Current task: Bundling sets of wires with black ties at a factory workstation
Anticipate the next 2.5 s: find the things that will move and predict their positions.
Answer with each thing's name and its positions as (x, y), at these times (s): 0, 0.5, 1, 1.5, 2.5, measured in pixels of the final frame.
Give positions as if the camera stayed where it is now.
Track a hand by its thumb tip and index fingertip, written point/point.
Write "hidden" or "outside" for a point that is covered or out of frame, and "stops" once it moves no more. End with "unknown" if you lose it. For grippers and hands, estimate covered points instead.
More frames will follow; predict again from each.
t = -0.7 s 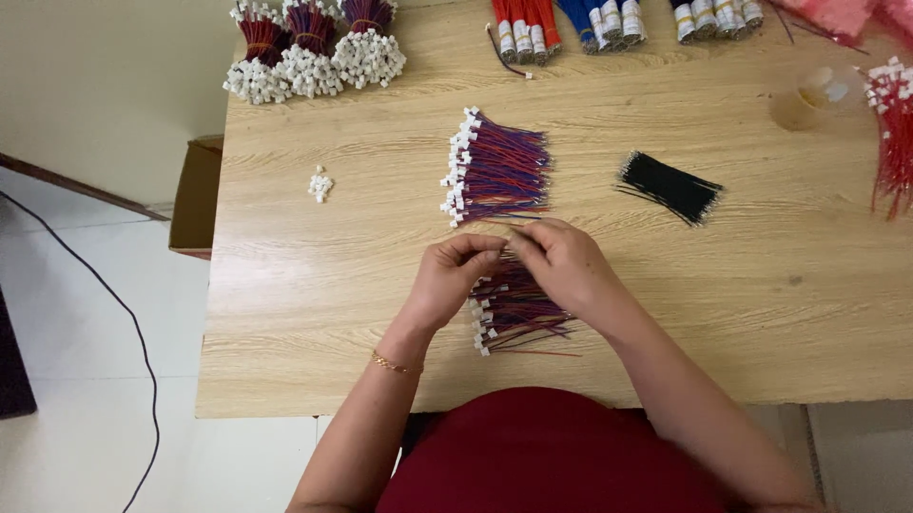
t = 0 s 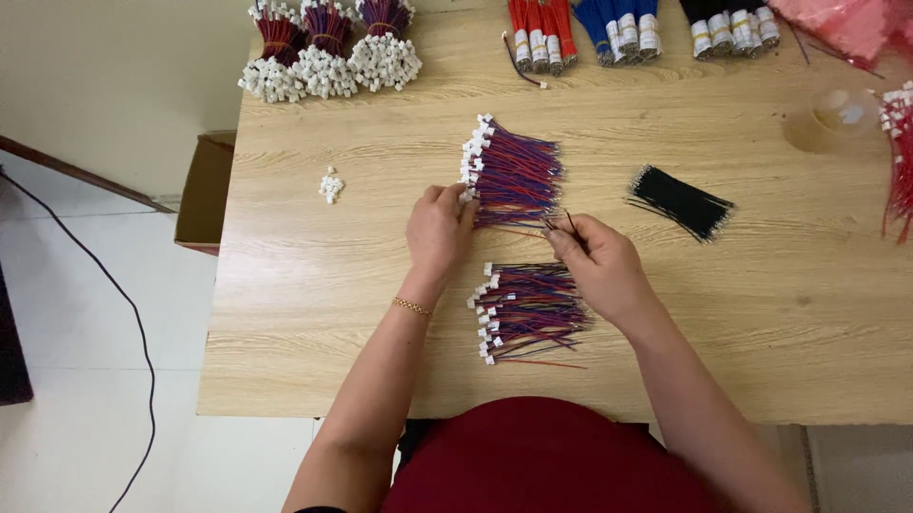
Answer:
small bunch of black wires: (569, 229) (564, 234) (551, 232) (565, 245) (550, 251)
red and purple wire set with white connector: (506, 227) (508, 226) (501, 235) (551, 231) (528, 250)
left hand: (474, 205)/(462, 190) (472, 204)/(469, 193) (481, 228)/(486, 215) (516, 245)/(515, 234) (502, 239)/(510, 231)
right hand: (554, 232)/(551, 237) (549, 237)/(542, 238) (537, 242)/(537, 240) (533, 253)/(533, 246) (533, 250)/(538, 243)

